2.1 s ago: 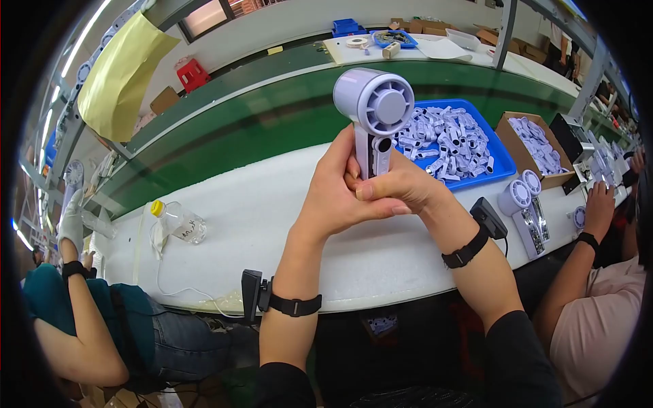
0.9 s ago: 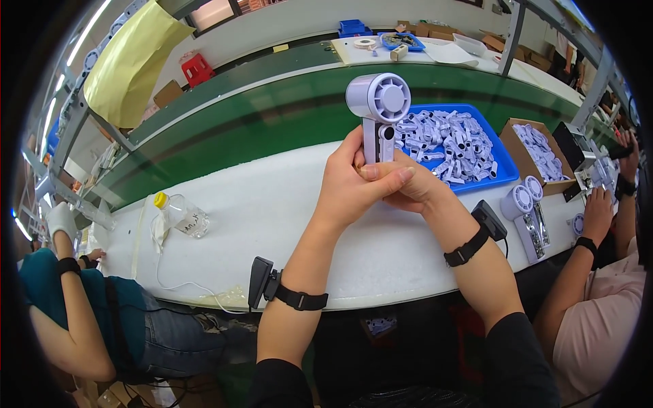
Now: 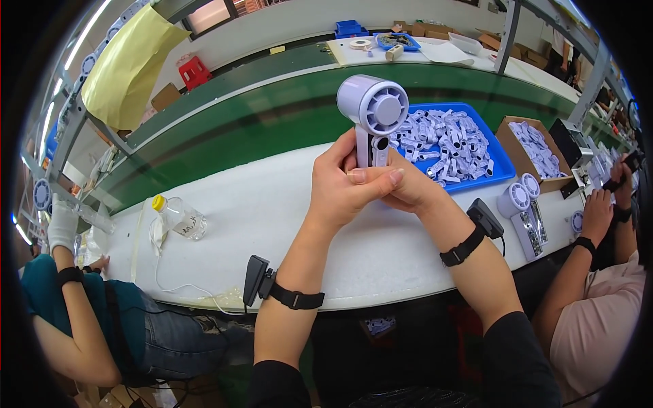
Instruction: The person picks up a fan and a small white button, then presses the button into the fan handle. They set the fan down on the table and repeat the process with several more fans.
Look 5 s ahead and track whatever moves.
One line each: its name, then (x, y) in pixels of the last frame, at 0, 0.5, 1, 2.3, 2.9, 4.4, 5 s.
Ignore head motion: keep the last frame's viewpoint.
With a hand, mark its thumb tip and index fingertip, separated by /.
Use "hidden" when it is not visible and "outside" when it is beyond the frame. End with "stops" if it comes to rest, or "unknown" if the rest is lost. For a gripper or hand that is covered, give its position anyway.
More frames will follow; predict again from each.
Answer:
lavender handheld fan: (372, 126) (345, 144) (326, 155) (345, 134) (350, 128) (310, 170) (337, 154)
left hand: (399, 176)/(378, 132) (365, 167)/(369, 137) (348, 156)/(357, 149) (390, 191)/(372, 132) (369, 167)/(371, 130) (317, 237)/(359, 152) (394, 238)/(390, 141)
right hand: (349, 174)/(350, 172) (341, 186)/(347, 178) (327, 208)/(337, 198) (335, 180)/(341, 167) (337, 177)/(348, 170) (347, 234)/(340, 202) (346, 220)/(348, 185)

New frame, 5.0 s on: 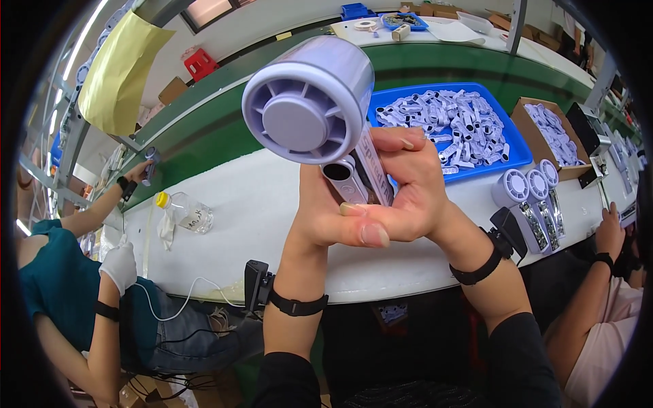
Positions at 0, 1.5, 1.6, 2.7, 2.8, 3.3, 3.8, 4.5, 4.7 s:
lavender handheld fan: (332, 143) (338, 130) (338, 130) (311, 156) (311, 156) (264, 166) (257, 185) (257, 185) hidden
lavender handheld fan: (520, 208) (520, 208) (520, 208) (520, 208) (520, 208) (520, 208) (520, 208) (516, 199) (462, 208)
small white button panel: hidden hidden hidden hidden hidden hidden hidden (527, 217) (479, 216)
left hand: (393, 238)/(392, 125) (353, 190)/(376, 112) (343, 183)/(376, 112) (321, 178)/(367, 144) (328, 173)/(370, 127) (271, 141)/(249, 138) (309, 126)/(279, 107) (500, 213)/(509, 171) (454, 228)/(448, 181)
right hand: (345, 214)/(348, 175) (334, 194)/(343, 180) (335, 195)/(344, 182) (316, 220)/(325, 189) (316, 218)/(326, 189) (397, 127)/(402, 119) (400, 145)/(404, 135) (530, 219)/(536, 200) (492, 226)/(499, 210)

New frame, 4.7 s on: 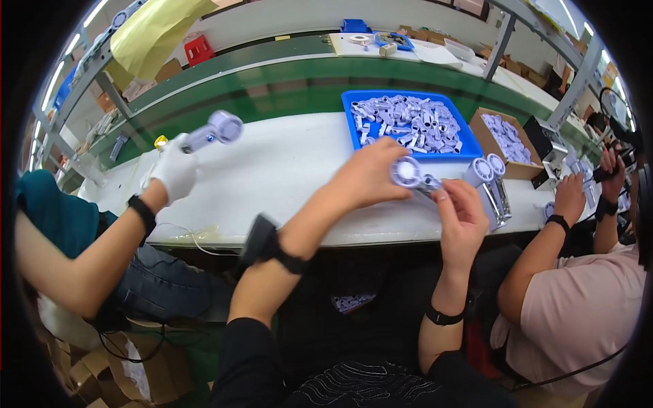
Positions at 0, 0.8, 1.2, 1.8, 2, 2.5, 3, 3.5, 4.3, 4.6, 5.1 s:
lavender handheld fan: (417, 178) (356, 206) (355, 207) (353, 208) (354, 208) (353, 207) (360, 206) (349, 199) (360, 207) (363, 205) (365, 209)
small white button panel: (432, 184) (366, 203) (362, 209) (365, 211) (365, 211) (360, 210) (363, 206) (359, 198) (365, 202) (367, 202) (373, 209)
left hand: (410, 197)/(408, 160) (348, 207)/(357, 197) (346, 214)/(357, 205) (349, 222)/(362, 207) (350, 222)/(362, 206) (351, 220)/(358, 196) (352, 219)/(360, 196) (355, 213)/(356, 167) (360, 216)/(356, 197) (359, 216)/(360, 196) (356, 223)/(362, 199)
right hand: (443, 192)/(448, 180) (375, 208)/(372, 200) (372, 218)/(367, 207) (375, 219)/(373, 209) (375, 220)/(372, 210) (370, 220)/(371, 206) (366, 219)/(370, 202) (366, 207)/(364, 193) (377, 211)/(372, 199) (372, 219)/(372, 201) (378, 230)/(382, 204)

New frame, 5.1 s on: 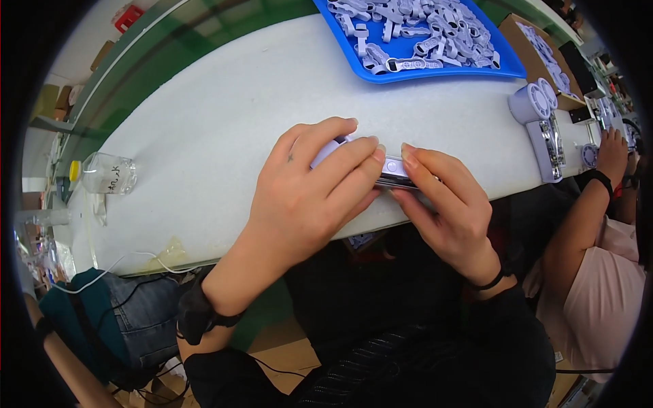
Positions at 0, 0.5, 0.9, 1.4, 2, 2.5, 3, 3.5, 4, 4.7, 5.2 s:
lavender handheld fan: (380, 171) (379, 167) hidden outside outside outside (221, 88) (217, 97) (197, 108) (197, 108) hidden
lavender handheld fan: (539, 130) (539, 130) (539, 130) (539, 130) (539, 130) (539, 130) (539, 130) (539, 130) (526, 125) (413, 135) (415, 131)
small white button panel: (391, 166) (387, 162) outside hidden hidden (292, 41) (226, 93) (210, 97) (194, 105) (194, 105) hidden
small white button panel: hidden hidden hidden hidden hidden hidden (350, 34) outside (542, 154) (420, 123) (426, 119)
left hand: (367, 189)/(374, 157) (362, 183)/(365, 157) outside outside (354, 24)/(353, 2) (288, 8)/(335, 18) (227, 71)/(214, 119) (204, 37)/(186, 73) (497, 112)/(512, 77) (401, 136)/(412, 100) (413, 126)/(417, 111)
right hand: (401, 193)/(407, 160) (399, 187)/(404, 153) (365, 20)/outside (311, 60)/(315, 33) (315, 104)/(322, 83) (328, 132)/(318, 96) (359, 43)/(351, 28) outside (529, 165)/(548, 145) (434, 138)/(433, 117) (444, 134)/(438, 115)

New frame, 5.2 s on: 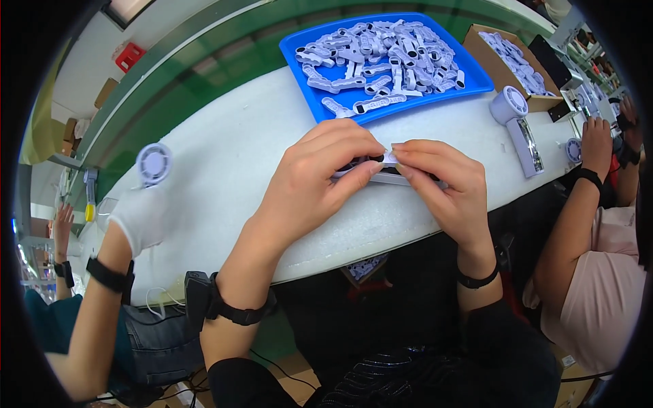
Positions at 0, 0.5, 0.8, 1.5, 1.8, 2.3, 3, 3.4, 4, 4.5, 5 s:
lavender handheld fan: (374, 172) (375, 173) (379, 174) (385, 174) (385, 173) (384, 174) (375, 175) (383, 170) (375, 168) (358, 162) (353, 168)
small white button panel: (386, 158) (383, 156) (385, 161) (389, 160) (393, 160) (390, 156) (373, 167) (379, 163) (376, 159) (364, 151) (361, 154)
left hand: (373, 168)/(375, 153) (372, 168)/(374, 152) (369, 171)/(374, 156) (372, 183)/(385, 161) (374, 179)/(386, 156) (375, 168)/(378, 153) (358, 175)/(363, 160) (356, 172)/(363, 157) (361, 183)/(370, 157) (355, 177)/(344, 124) (349, 183)/(341, 131)
right hand: (407, 169)/(397, 153) (407, 170)/(398, 154) (405, 172)/(397, 158) (409, 171)/(401, 157) (416, 171)/(407, 155) (411, 170)/(403, 155) (391, 179)/(389, 163) (395, 182)/(395, 164) (386, 188)/(389, 158) (369, 165)/(367, 140) (359, 168)/(358, 150)

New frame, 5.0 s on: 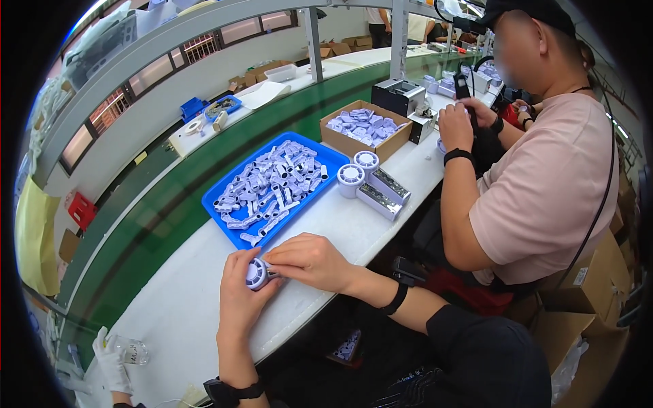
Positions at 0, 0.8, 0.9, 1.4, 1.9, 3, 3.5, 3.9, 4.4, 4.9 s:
lavender handheld fan: (268, 271) (269, 274) (270, 274) (275, 272) (276, 274) (286, 264) (289, 272) (282, 260) (85, 193) (114, 210)
small white button panel: (273, 261) (271, 265) (273, 264) (277, 265) (279, 267) (286, 256) (290, 265) (281, 252) (107, 183) hidden
left hand: (278, 283)/(258, 252) (270, 277)/(264, 260) (271, 276)/(265, 261) (274, 275)/(269, 263) (272, 276)/(269, 267) (276, 271)/(271, 258) (285, 287)/(279, 264) (279, 279)/(274, 251) (85, 180)/(102, 153) (140, 246)/(147, 167)
right hand: (274, 270)/(269, 259) (284, 272)/(275, 263) (287, 271)/(277, 263) (291, 268)/(283, 261) (293, 269)/(284, 262) (300, 265)/(291, 254) (304, 276)/(294, 257) (296, 263)/(287, 238) (125, 199)/(117, 144) (160, 251)/(145, 210)

